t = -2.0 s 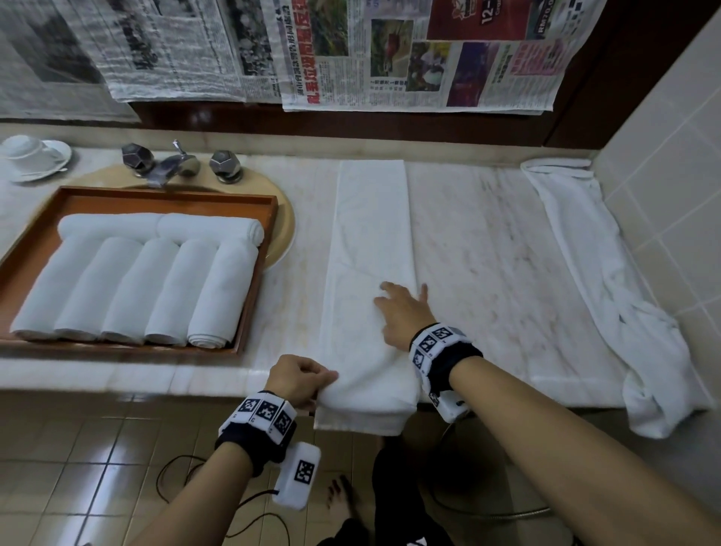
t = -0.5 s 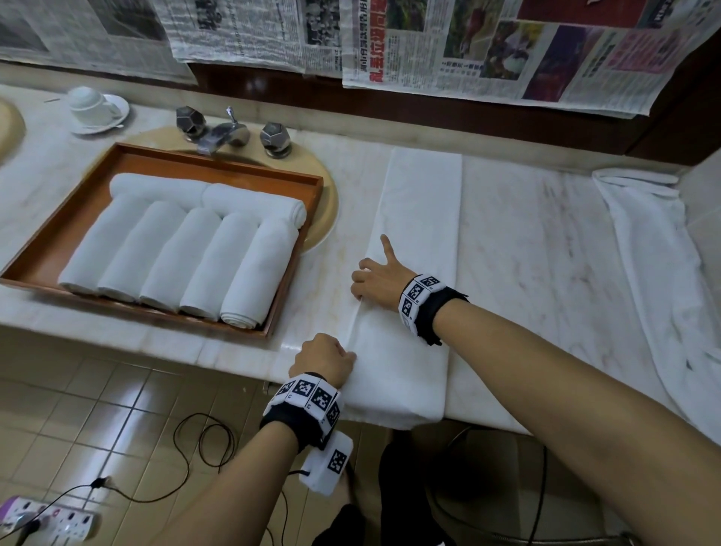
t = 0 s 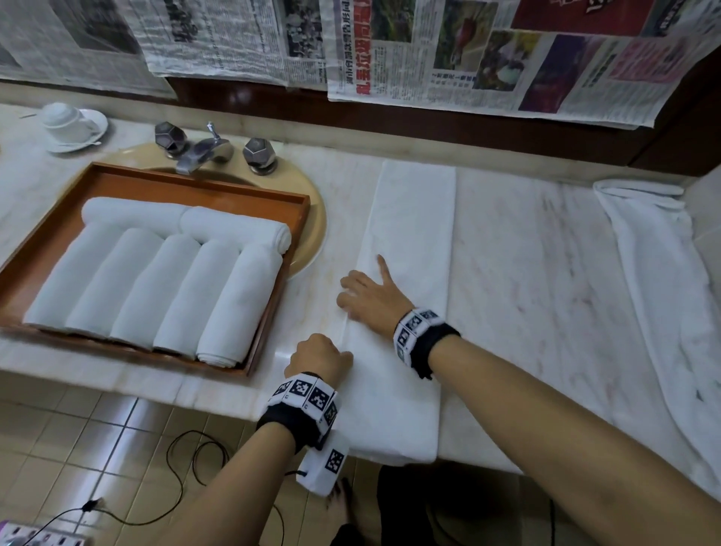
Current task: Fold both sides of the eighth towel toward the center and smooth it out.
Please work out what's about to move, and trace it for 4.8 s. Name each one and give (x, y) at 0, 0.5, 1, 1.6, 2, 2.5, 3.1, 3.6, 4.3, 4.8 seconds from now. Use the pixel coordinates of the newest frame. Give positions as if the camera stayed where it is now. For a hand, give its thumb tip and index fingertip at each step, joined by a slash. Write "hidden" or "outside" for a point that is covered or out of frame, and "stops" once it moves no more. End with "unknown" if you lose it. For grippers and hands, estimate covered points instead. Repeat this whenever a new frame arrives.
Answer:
white hand towel: (403, 287) (402, 290) (405, 290) (402, 275) (402, 269) (409, 261) (409, 282) (411, 296) (408, 303) (411, 284)
left hand: (341, 354)/(333, 359) (378, 290)/(354, 268) (425, 251)/(413, 228) (391, 198)/(367, 188) (400, 191)/(389, 176) (405, 211)/(404, 189) (376, 251)/(365, 228) (389, 330)/(385, 298) (350, 353)/(343, 318) (382, 327)/(386, 292)
right hand: (356, 306)/(345, 299) (422, 290)/(433, 261) (438, 262)/(436, 238) (431, 256)/(444, 224) (425, 248)/(445, 224) (434, 220)/(448, 200) (452, 271)/(471, 248) (412, 352)/(426, 320) (438, 379)/(459, 345) (417, 337)/(427, 304)

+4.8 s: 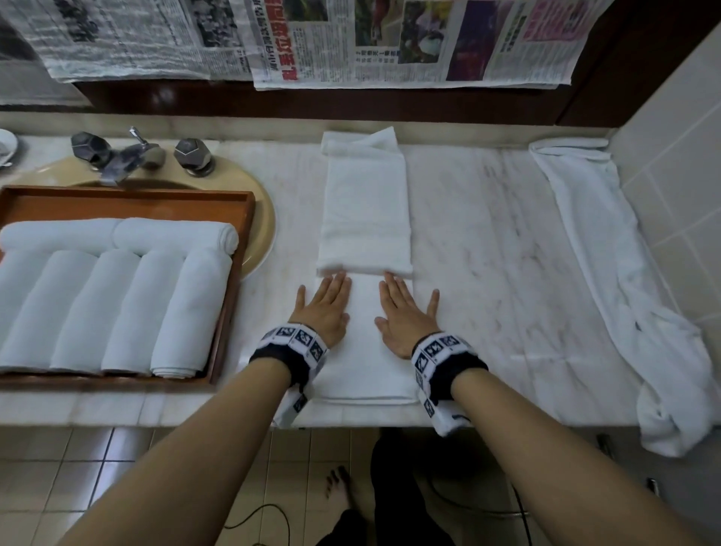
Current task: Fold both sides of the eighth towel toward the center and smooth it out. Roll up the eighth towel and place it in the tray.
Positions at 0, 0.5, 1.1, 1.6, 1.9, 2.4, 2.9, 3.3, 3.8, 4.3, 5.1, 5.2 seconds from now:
white hand towel: (365, 265) (364, 272) (363, 276) (364, 287) (364, 290) (365, 286) stops
left hand: (344, 311)/(344, 277) (333, 337)/(323, 303) (326, 359)/(323, 323) (355, 414)/(346, 390) (331, 401)/(336, 391) (324, 386)/(324, 382) (327, 385)/(334, 383) (331, 394)/(329, 388) (329, 377)/(330, 373) (336, 385)/(331, 383) (329, 368)/(335, 363) (329, 364)/(338, 361)
right hand: (379, 315)/(385, 283) (386, 343)/(402, 307) (400, 366)/(407, 328) (380, 415)/(384, 393) (402, 400)/(395, 391) (412, 384)/(409, 383) (404, 397)/(404, 398) (403, 390)/(402, 385) (409, 380)/(407, 380) (398, 412)/(404, 410) (406, 370)/(403, 368) (407, 384)/(401, 380)

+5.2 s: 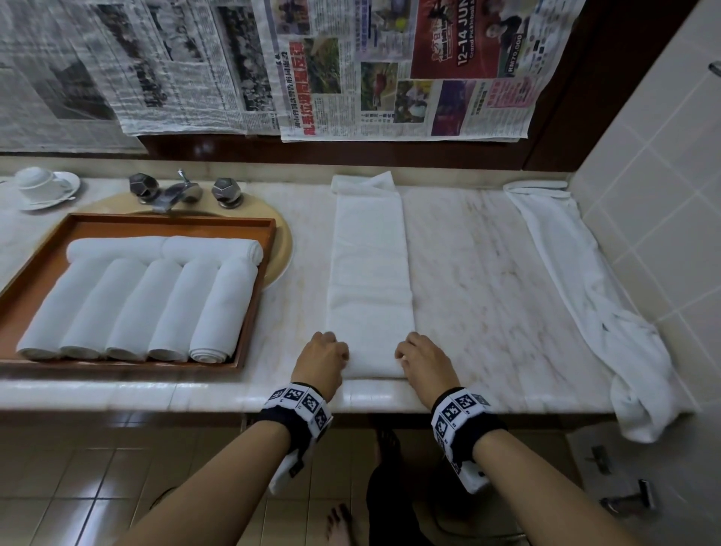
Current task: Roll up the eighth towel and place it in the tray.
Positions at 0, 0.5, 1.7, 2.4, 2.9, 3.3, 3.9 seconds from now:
left hand: (340, 356)/(347, 354) (345, 369)/(345, 364) (351, 350)/(358, 339) (357, 358)/(368, 354) (361, 371)/(372, 356) (366, 361)/(375, 351) (369, 361)/(377, 353)
right hand: (408, 375)/(402, 370) (400, 385)/(398, 374) (402, 352)/(385, 341) (387, 379)/(378, 355) (394, 357)/(378, 344) (388, 354)/(380, 352) (390, 347)/(380, 340)

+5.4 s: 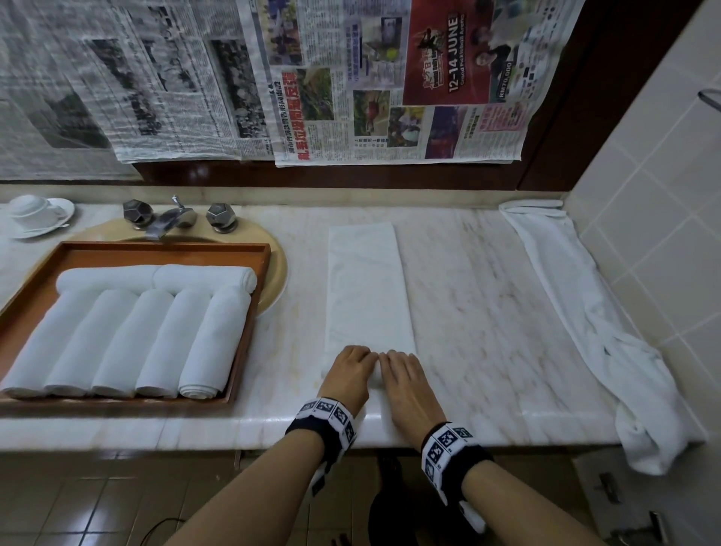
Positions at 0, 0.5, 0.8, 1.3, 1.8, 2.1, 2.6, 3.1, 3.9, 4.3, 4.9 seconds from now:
white hand towel: (368, 310) (370, 318) (372, 317) (374, 318) (373, 326) (376, 326) (377, 323) (373, 312) (375, 286) (380, 277) (383, 274)
left hand: (359, 379)/(376, 359) (362, 393)/(374, 374) (368, 368)/(376, 355) (362, 360)/(377, 345) (359, 394)/(377, 365) (362, 370)/(375, 350) (367, 347)/(376, 338) (356, 366)/(364, 320) (363, 317)/(371, 277) (368, 297)/(368, 269) (375, 293)/(373, 262)
right hand: (396, 392)/(385, 370) (399, 386)/(382, 369) (393, 370)/(382, 368) (395, 393)/(383, 363) (391, 376)/(383, 363) (396, 370)/(384, 362) (396, 378)/(385, 353) (384, 321)/(382, 309) (381, 312)/(377, 287) (394, 325)/(388, 271) (379, 290)/(386, 262)

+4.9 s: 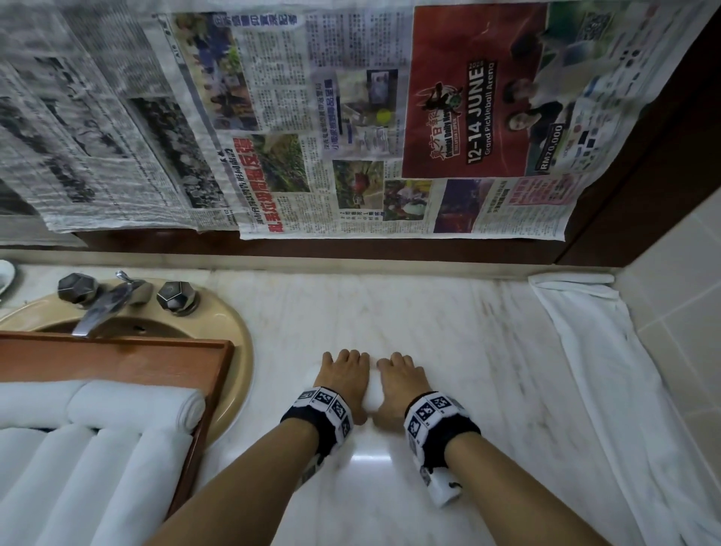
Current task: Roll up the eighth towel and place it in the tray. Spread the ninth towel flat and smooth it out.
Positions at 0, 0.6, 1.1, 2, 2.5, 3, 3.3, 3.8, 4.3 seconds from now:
white hand towel: (373, 386) (186, 365) (178, 362) (178, 362) (152, 364) hidden hidden hidden hidden
white hand towel: (625, 405) (625, 405) (625, 405) (625, 405) (625, 405) (625, 405) (568, 390) (582, 387) (560, 215)
left hand: (362, 413)/(362, 365) (173, 405)/(182, 359) (162, 390)/(173, 358) (170, 358)/(177, 347) (165, 368)/(170, 350) (507, 506)/(512, 509) outside outside unknown
right hand: (366, 416)/(379, 367) (182, 397)/(211, 344) (141, 433)/(201, 398) (148, 429)/(206, 397) (166, 417)/(206, 394) (531, 538)/(534, 505) outside outside unknown

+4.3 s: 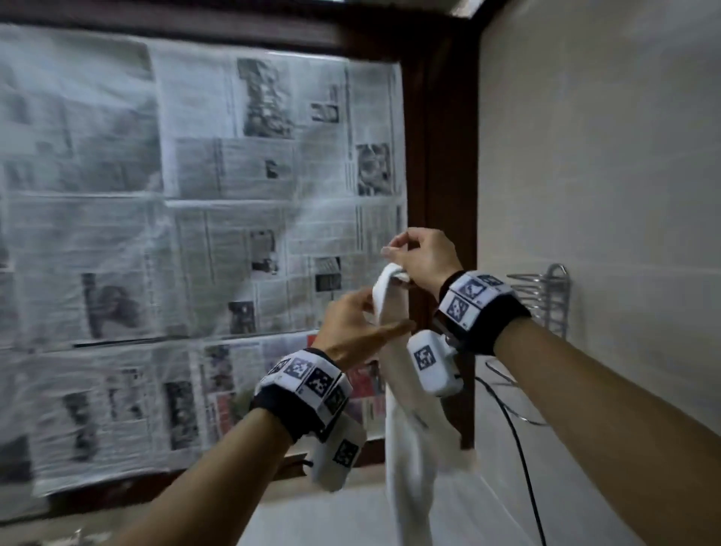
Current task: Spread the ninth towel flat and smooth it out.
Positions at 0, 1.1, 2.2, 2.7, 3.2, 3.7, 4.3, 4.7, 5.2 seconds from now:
white hand towel: (411, 417) (332, 403) (327, 422) outside outside outside outside stops
left hand: (406, 318)/(394, 308) (220, 259)/(216, 261) (207, 198)/(202, 209) (251, 430)/(253, 442) outside outside outside outside outside
right hand: (383, 249)/(390, 253) (391, 244)/(410, 259) (422, 215)/(424, 221) (396, 429)/(390, 427) outside outside outside outside outside

